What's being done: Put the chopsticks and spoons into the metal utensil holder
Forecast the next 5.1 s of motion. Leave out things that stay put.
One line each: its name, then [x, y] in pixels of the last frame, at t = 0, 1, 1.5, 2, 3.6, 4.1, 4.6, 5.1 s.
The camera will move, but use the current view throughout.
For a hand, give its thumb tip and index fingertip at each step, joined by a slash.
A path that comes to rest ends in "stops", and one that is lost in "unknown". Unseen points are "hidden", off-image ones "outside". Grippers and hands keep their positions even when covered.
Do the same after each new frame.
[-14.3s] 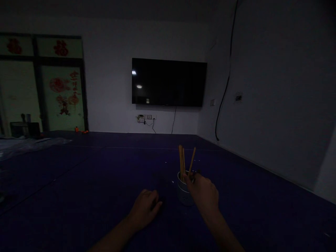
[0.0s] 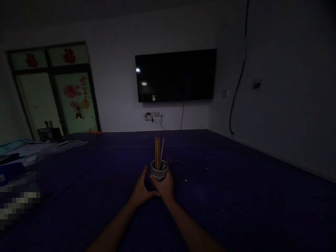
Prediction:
metal utensil holder: [159, 171] [144, 174] [142, 174] stops
bunch of wooden chopsticks: [159, 155] [141, 159] [139, 159] [138, 158] [123, 171] [112, 189] stops
metal spoon: [166, 165] [150, 168] [148, 165] stops
left hand: [160, 195]/[146, 166] [150, 183]/[140, 167] [150, 183]/[140, 167] [135, 157]/[135, 156] [127, 171]/[126, 171] [121, 180]/[120, 179] [123, 180]/[120, 181] [126, 179]/[122, 179]
right hand: [152, 177]/[161, 165] [147, 184]/[149, 171] [146, 185]/[149, 171] [145, 186]/[149, 171] stops

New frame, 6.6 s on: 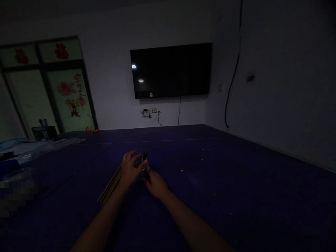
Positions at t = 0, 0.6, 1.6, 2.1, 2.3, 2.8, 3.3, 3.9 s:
metal utensil holder: [142, 169] [143, 168] [138, 168] [138, 168] [139, 167] [139, 167] [139, 162] [139, 162]
white ceramic spoon: hidden hidden [114, 159] [122, 184] [123, 185] stops
metal spoon: [144, 157] hidden [98, 149] hidden hidden hidden hidden hidden
left hand: [143, 160]/[141, 155] [143, 161]/[145, 160] [104, 149]/[108, 151] [126, 167]/[127, 171] unknown
right hand: [144, 180]/[145, 165] [144, 181]/[145, 164] [143, 180]/[146, 165] [143, 180]/[146, 165] [143, 180]/[146, 164] [143, 180]/[146, 163] [143, 177]/[145, 181] [135, 188]/[134, 180]

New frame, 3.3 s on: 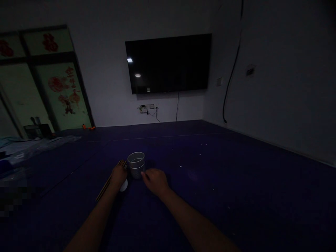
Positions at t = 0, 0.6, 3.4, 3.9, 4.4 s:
bunch of wooden chopsticks: [107, 183] [107, 183] hidden [115, 173] [113, 174]
right hand: [142, 174]/[144, 177] [134, 185]/[133, 177] [182, 171]/[185, 181] stops

